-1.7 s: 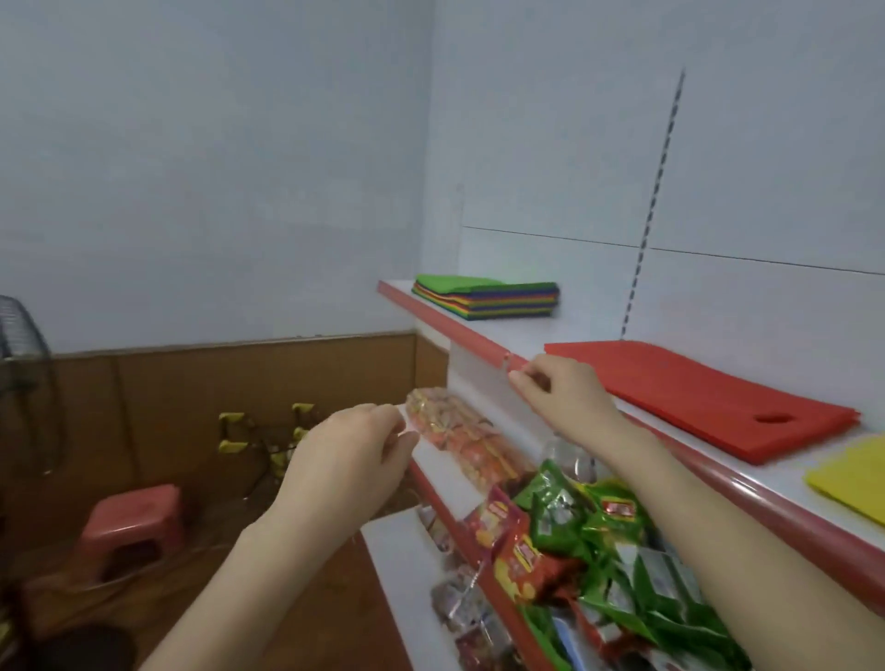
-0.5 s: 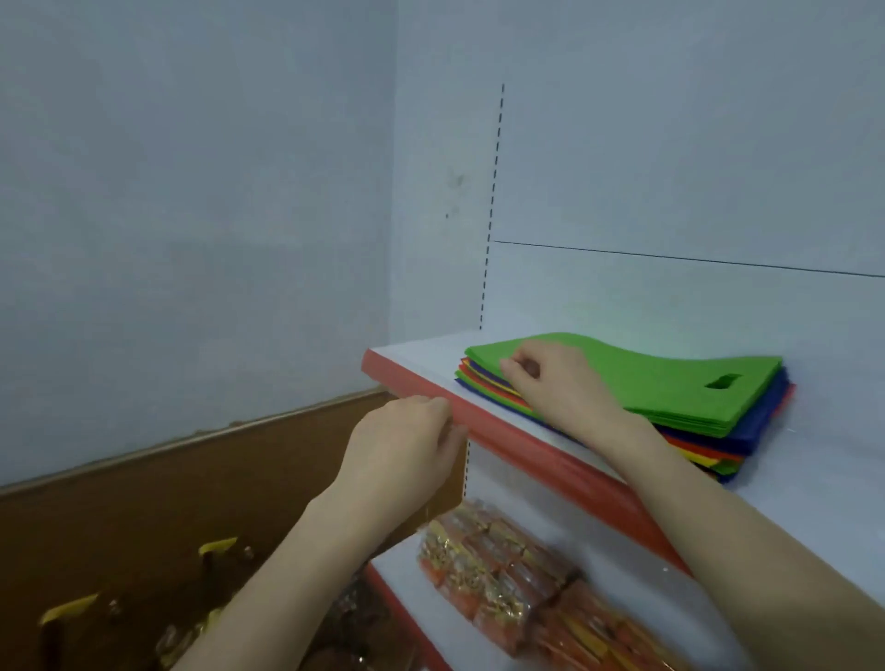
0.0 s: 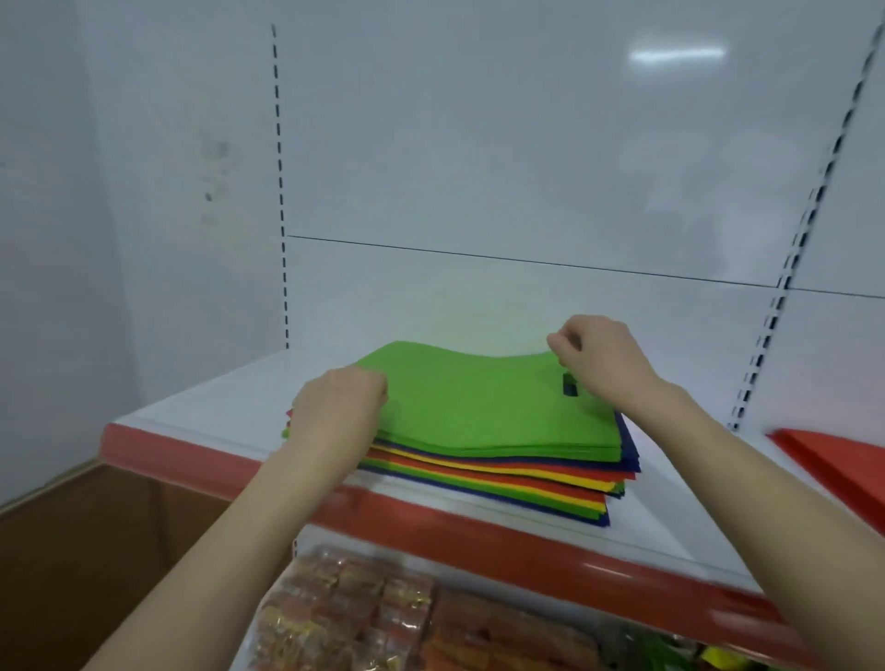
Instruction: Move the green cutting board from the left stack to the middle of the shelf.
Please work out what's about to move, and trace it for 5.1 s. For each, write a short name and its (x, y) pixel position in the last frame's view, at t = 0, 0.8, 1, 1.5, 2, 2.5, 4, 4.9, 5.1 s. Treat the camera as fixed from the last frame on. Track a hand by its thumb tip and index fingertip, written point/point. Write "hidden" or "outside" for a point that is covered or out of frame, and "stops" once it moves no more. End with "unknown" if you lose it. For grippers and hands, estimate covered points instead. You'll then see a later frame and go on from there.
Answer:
green flat bag with cut-out handle: (470, 398) (481, 398) (469, 394) (458, 410) (851, 550) outside hidden outside outside
left hand: (375, 382)/(374, 386) (375, 373)/(341, 367) (357, 370)/(323, 371) (333, 368)/(310, 379) (657, 446)/(609, 459) outside unknown
right hand: (554, 332)/(564, 354) (597, 347)/(589, 341) (577, 313)/(587, 315) (644, 319)/(661, 328) outside unknown

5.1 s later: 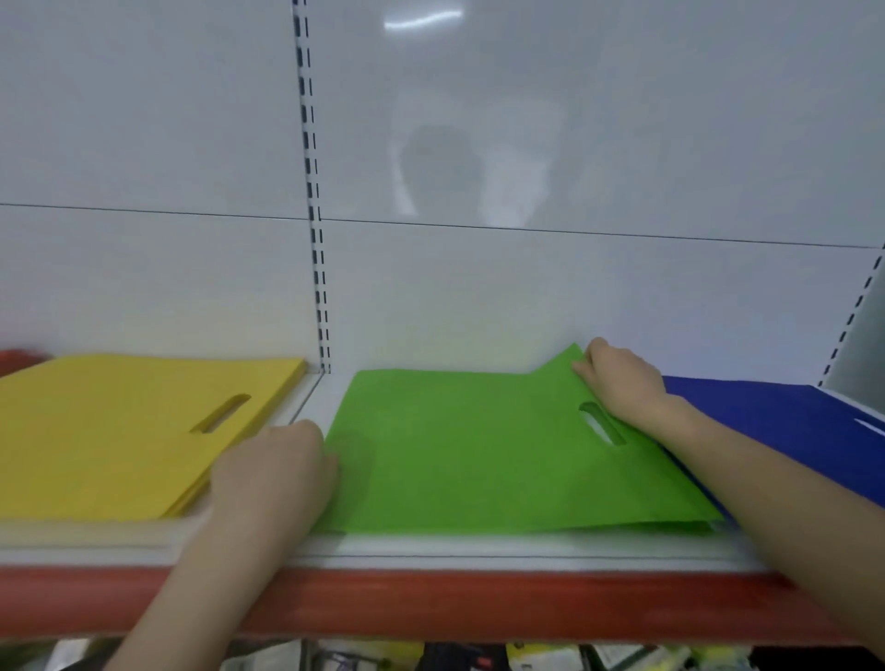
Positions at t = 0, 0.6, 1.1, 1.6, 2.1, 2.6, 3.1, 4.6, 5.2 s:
green flat bag with cut-out handle: (491, 450) (492, 451) (419, 449) stops
left hand: (324, 434)/(307, 440) (329, 431)/(310, 437) (213, 461)/(191, 465) unknown
right hand: (576, 357)/(594, 358) (578, 344)/(599, 352) (351, 319)/(368, 346) outside unknown

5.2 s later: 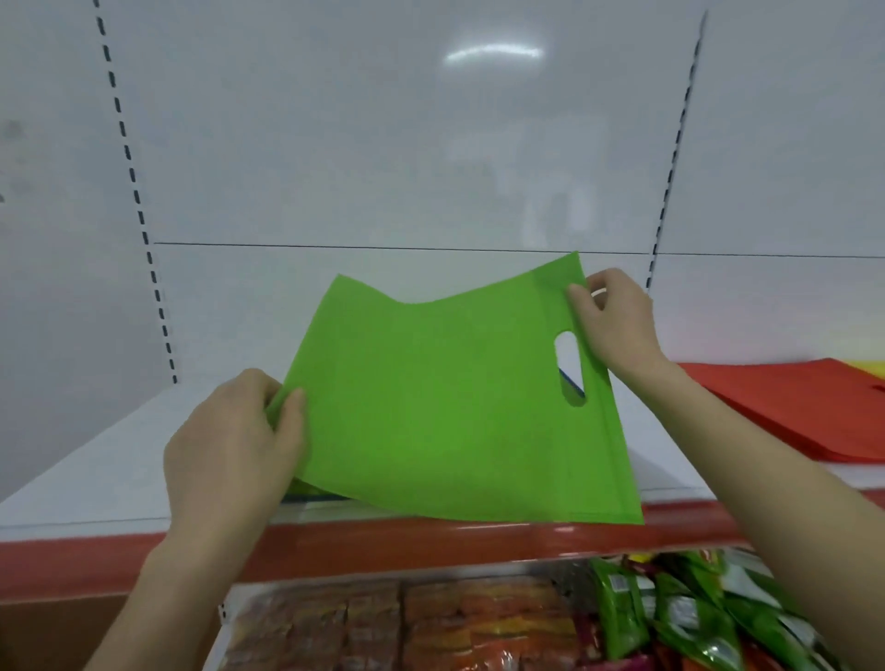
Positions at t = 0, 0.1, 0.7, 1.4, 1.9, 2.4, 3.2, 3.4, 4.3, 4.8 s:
green flat bag with cut-out handle: (449, 401) (493, 405) outside outside outside outside outside outside outside outside
left hand: (295, 385)/(278, 405) (339, 378)/(320, 397) (884, 418)/(865, 435) outside outside outside outside outside outside outside
right hand: (574, 281)/(578, 286) (626, 285)/(629, 291) outside outside outside outside outside outside outside outside

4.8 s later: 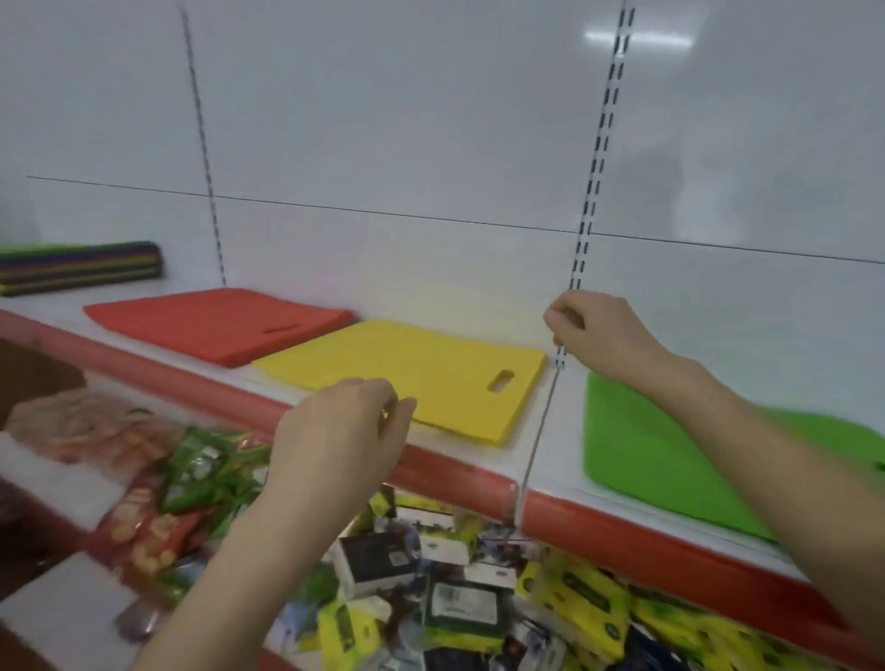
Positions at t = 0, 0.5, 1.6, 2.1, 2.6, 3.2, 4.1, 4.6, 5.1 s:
green flat bag with cut-out handle: (48, 249) (48, 249) (48, 249) (48, 249) (48, 249) (53, 261) outside (0, 313) (78, 476)
left hand: (420, 385)/(398, 413) outside outside outside outside (1, 247)/outside outside outside (107, 352)/(113, 357)
right hand: (553, 312)/(549, 327) outside outside outside (111, 229)/(109, 235) (121, 224)/(129, 219) (46, 210)/(61, 217) (15, 285)/(39, 303) outside

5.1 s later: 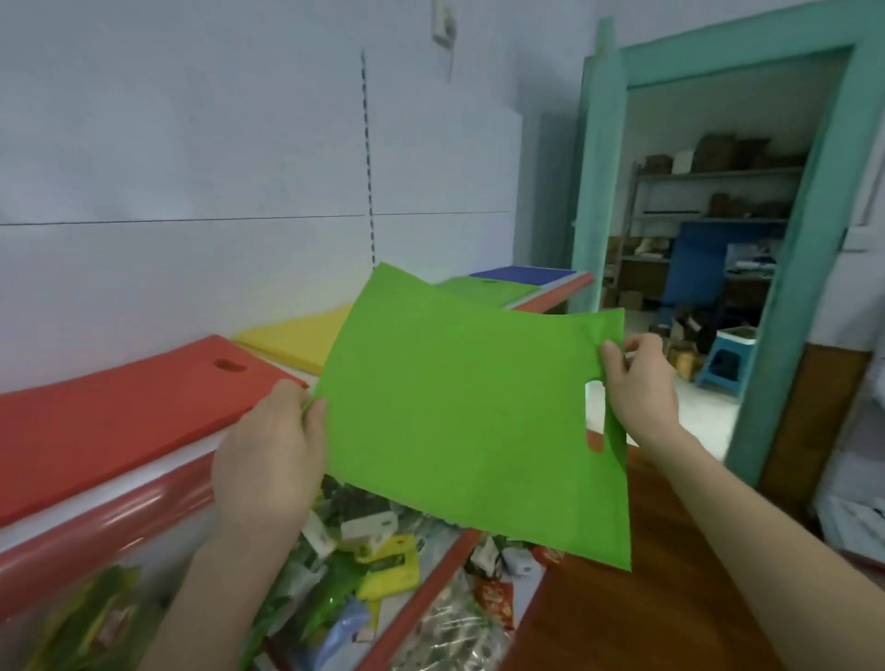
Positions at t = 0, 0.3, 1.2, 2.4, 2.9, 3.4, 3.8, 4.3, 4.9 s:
green flat bag with cut-out handle: (470, 415) (556, 348) (561, 282) (477, 298) (472, 303) (453, 295) stops
left hand: (318, 401)/(300, 416) (451, 324)/(438, 333) (505, 284)/(499, 294) (455, 303)/(455, 308) (455, 303)/(451, 308) (477, 284)/(460, 293) (434, 438)/(421, 481) unknown
right hand: (606, 337)/(617, 347) (671, 304)/(681, 311) (612, 244)/(615, 248) (472, 257)/(474, 260) (468, 272)/(471, 268) (440, 255)/(445, 264) (334, 371)/(352, 380) unknown

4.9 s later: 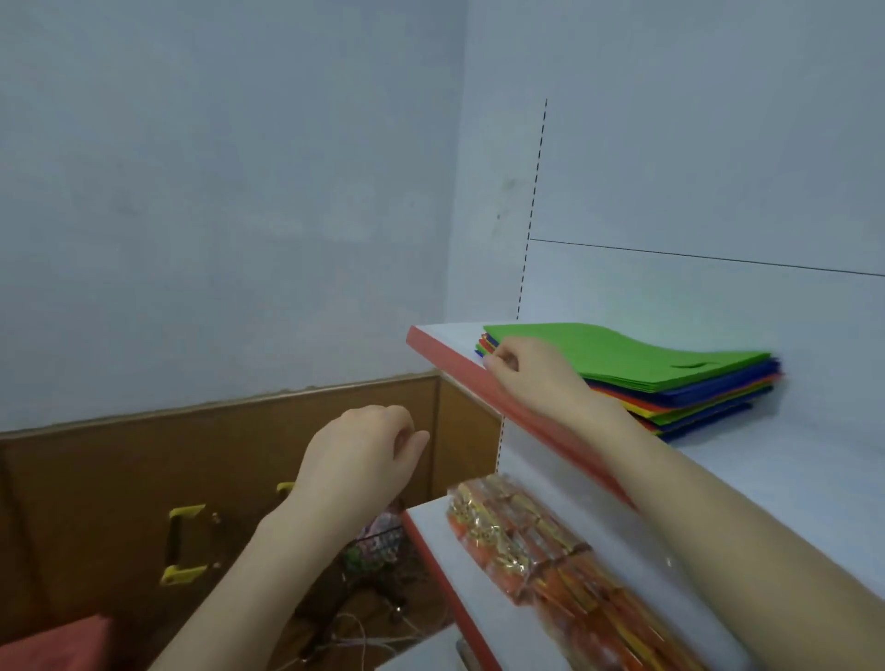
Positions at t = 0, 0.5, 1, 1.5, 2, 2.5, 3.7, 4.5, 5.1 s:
green flat bag with cut-out handle: (622, 356) (622, 356) (622, 356) (607, 358) (559, 326) (632, 393) hidden hidden hidden
left hand: (433, 417)/(422, 421) (487, 339)/(483, 348) (514, 332)/(509, 335) (525, 328)/(511, 325) (488, 312)/(477, 319) (535, 350)/(519, 351) unknown
right hand: (488, 352)/(498, 371) (568, 325)/(570, 342) (738, 326)/(744, 340) (758, 343)/(772, 344) (711, 280)/(733, 296) outside unknown

